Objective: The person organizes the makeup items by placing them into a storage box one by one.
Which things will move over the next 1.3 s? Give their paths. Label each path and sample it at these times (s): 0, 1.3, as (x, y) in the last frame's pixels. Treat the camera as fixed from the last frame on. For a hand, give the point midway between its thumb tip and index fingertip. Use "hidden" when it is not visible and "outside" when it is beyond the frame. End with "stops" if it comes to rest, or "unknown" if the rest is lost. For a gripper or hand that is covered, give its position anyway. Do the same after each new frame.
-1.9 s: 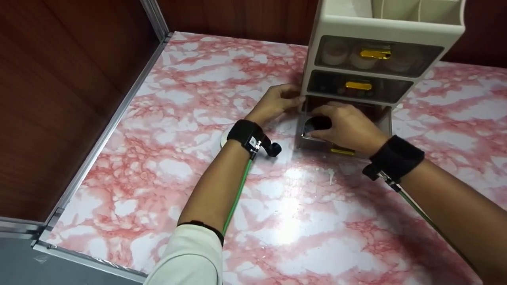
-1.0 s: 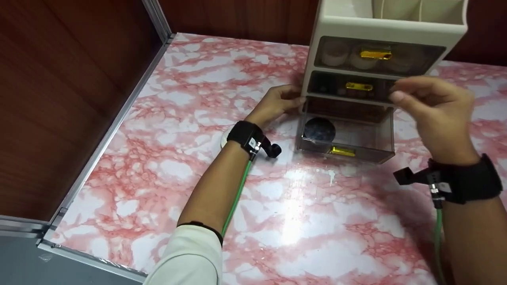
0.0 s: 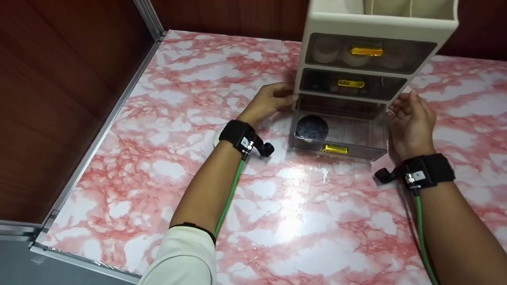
right hand: (410, 91) (396, 92)

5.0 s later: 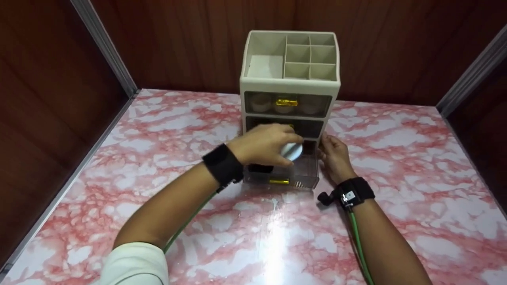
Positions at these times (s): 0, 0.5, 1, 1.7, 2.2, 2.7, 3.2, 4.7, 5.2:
silver-white round compact: (290, 150) (300, 159) (302, 164) (302, 168) (299, 169) stops
left hand: (300, 152) (310, 161) (308, 169) (312, 166) (305, 162) (270, 152) (246, 166) (246, 181) (248, 179)
right hand: (322, 133) (323, 133) (322, 134) (324, 134) (322, 134) (323, 134) (329, 129) (324, 190) (316, 186)

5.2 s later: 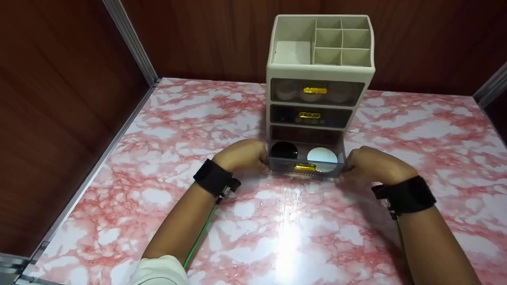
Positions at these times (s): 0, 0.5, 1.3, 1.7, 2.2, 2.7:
black round compact: (284, 152) (283, 148) (285, 139) (286, 135) (285, 133) hidden
silver-white round compact: (322, 158) (322, 155) (322, 145) (322, 140) (321, 139) hidden
clear drawer with gold handle: (307, 158) (306, 154) (307, 145) (307, 142) (305, 140) (305, 137)
left hand: (271, 169) (270, 165) (271, 154) (274, 151) (273, 148) (275, 143)
right hand: (342, 178) (344, 172) (344, 161) (343, 157) (342, 154) (341, 149)

